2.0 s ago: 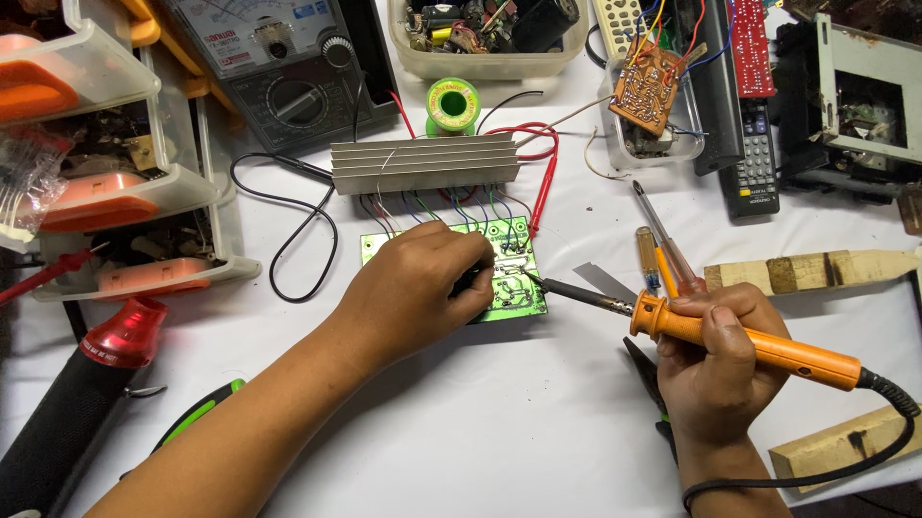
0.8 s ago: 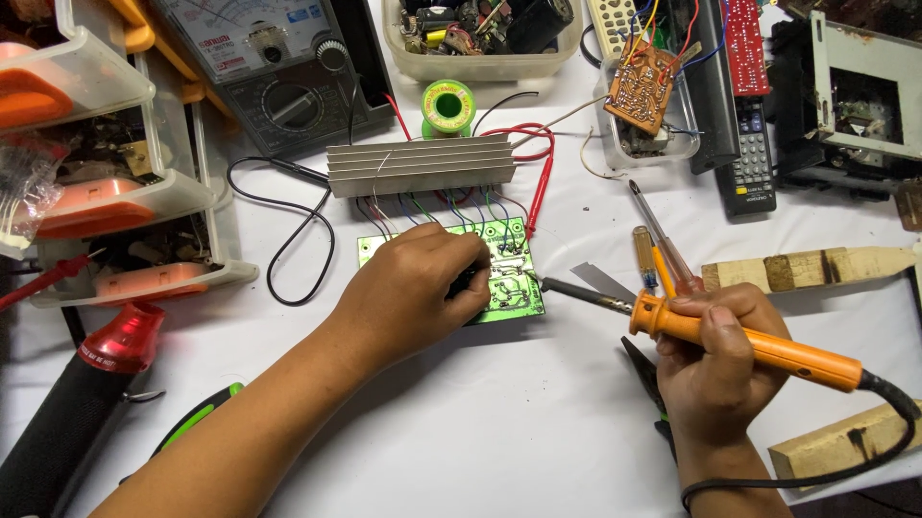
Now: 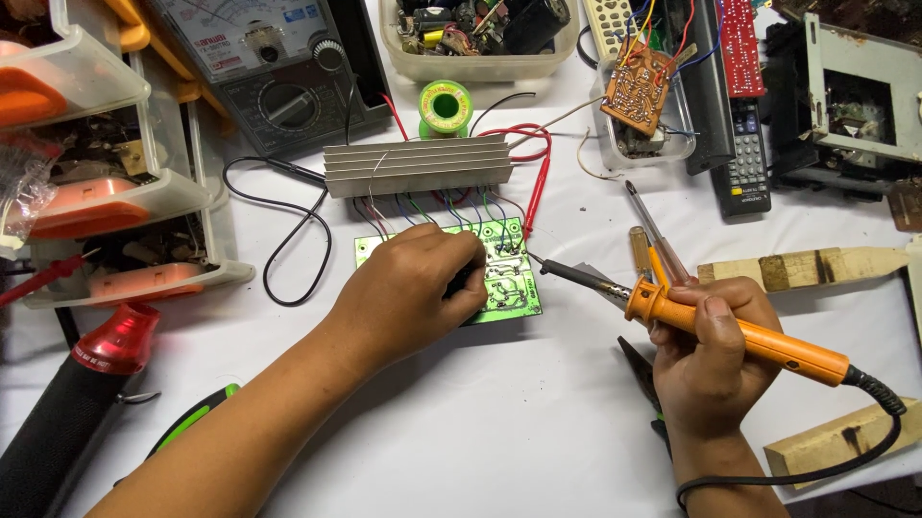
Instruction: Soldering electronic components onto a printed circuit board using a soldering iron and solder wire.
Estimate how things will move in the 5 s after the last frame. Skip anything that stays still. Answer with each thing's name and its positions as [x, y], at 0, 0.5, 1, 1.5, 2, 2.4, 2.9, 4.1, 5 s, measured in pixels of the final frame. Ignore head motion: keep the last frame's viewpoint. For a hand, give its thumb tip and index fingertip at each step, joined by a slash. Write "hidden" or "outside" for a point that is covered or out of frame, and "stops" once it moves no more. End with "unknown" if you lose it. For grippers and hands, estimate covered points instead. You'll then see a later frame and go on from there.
orange soldering iron: [677, 315] [674, 328] [696, 340] [694, 328] [669, 324] [665, 323] stops
left hand: [469, 272]/[464, 276] [461, 274]/[456, 278] [476, 272]/[474, 280] [465, 257]/[463, 259] [452, 269]/[444, 274] [450, 276]/[442, 282] stops
right hand: [710, 308]/[683, 311] [710, 323]/[675, 317] [733, 331]/[703, 334] [732, 318]/[700, 325] [699, 315]/[666, 315] [697, 310]/[664, 314] stops

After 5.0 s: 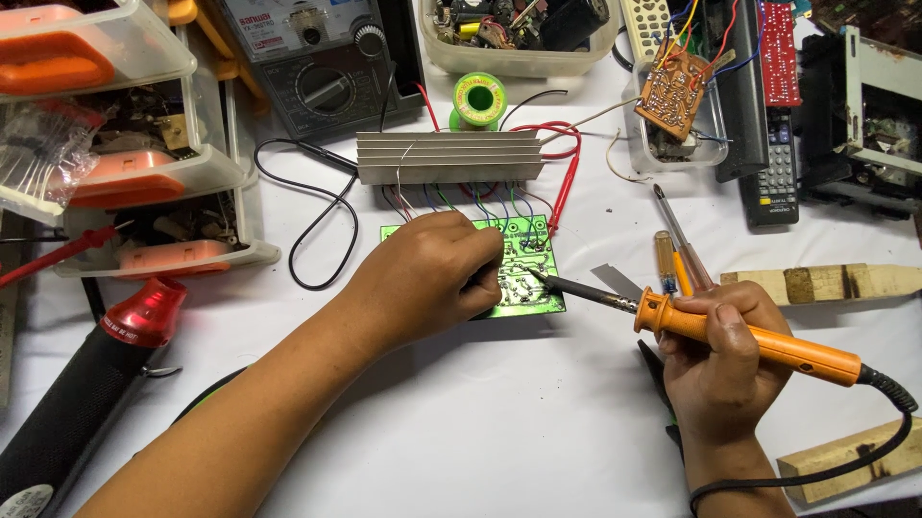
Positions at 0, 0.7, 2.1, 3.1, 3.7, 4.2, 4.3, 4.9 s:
orange soldering iron: [687, 324] [688, 323] [688, 326] [689, 326] [703, 325] [729, 300] [720, 293] [682, 303]
thin solder wire: [511, 260] [513, 259] [511, 259] [510, 259] [509, 255] [479, 224] [478, 220] [490, 228]
left hand: [474, 268]/[467, 270] [478, 266]/[471, 269] [476, 267]/[472, 270] [474, 269]/[470, 269] [473, 267]/[472, 267] [463, 232]/[455, 234] [460, 231]/[452, 233] [462, 241]/[464, 238]
right hand: [721, 313]/[685, 318] [722, 311]/[686, 320] [724, 313]/[686, 321] [725, 314]/[688, 320] [742, 317]/[703, 322] [780, 292]/[738, 296] [771, 280]/[727, 292] [719, 293]/[683, 299]

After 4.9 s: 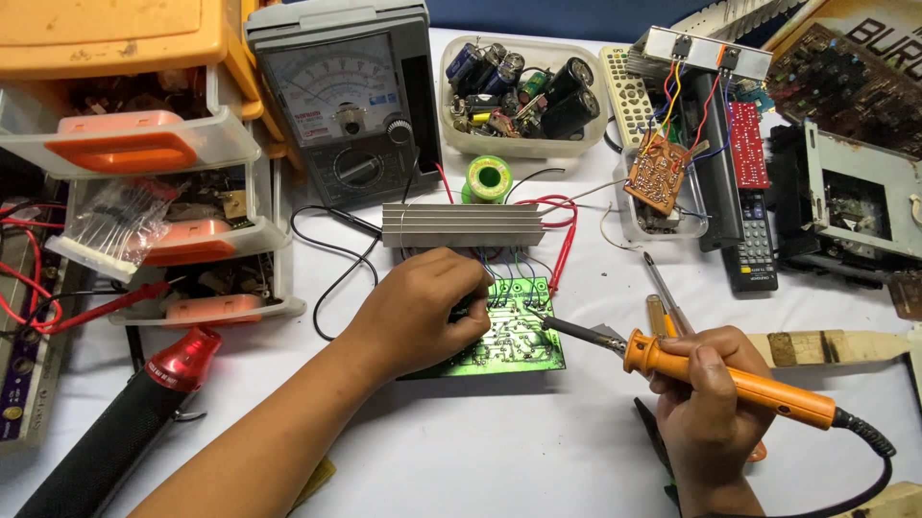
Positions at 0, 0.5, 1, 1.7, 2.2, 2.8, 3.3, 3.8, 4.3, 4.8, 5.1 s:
orange soldering iron: [670, 364] [663, 362] [655, 357] stops
thin solder wire: [497, 291] [500, 292] [510, 295] [508, 307] [507, 307] [503, 308] stops
left hand: [472, 302]/[474, 299] [484, 287]/[481, 291] [480, 311]/[482, 309] [481, 315]/[485, 314] [488, 313]/[486, 317] [486, 313]/[483, 312] [484, 312]/[480, 310] stops
right hand: [702, 355]/[671, 360] [697, 351]/[663, 358] [688, 344]/[656, 354] [685, 344]/[654, 356] [679, 349]/[649, 352] [678, 349]/[651, 352] [679, 353]/[648, 356] [680, 346]/[649, 352] [675, 347]/[647, 353] [676, 348]/[648, 351] [683, 347]/[652, 353]

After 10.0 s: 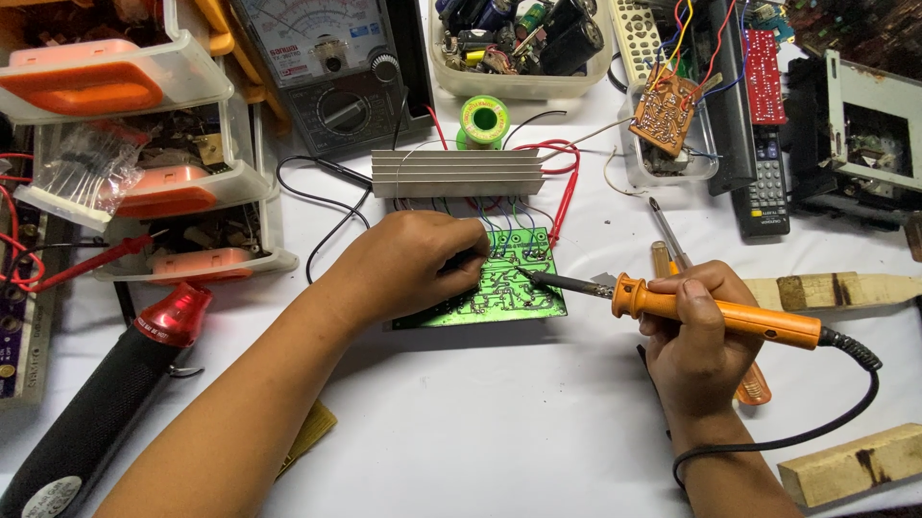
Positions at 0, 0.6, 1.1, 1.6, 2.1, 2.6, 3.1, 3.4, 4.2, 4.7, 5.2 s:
right hand: [691, 286]/[661, 299] [689, 285]/[660, 303] [696, 285]/[664, 299] [696, 288]/[667, 301] [707, 294]/[673, 307] [703, 293]/[669, 308] [699, 294]/[666, 304] [687, 290]/[652, 303] stops

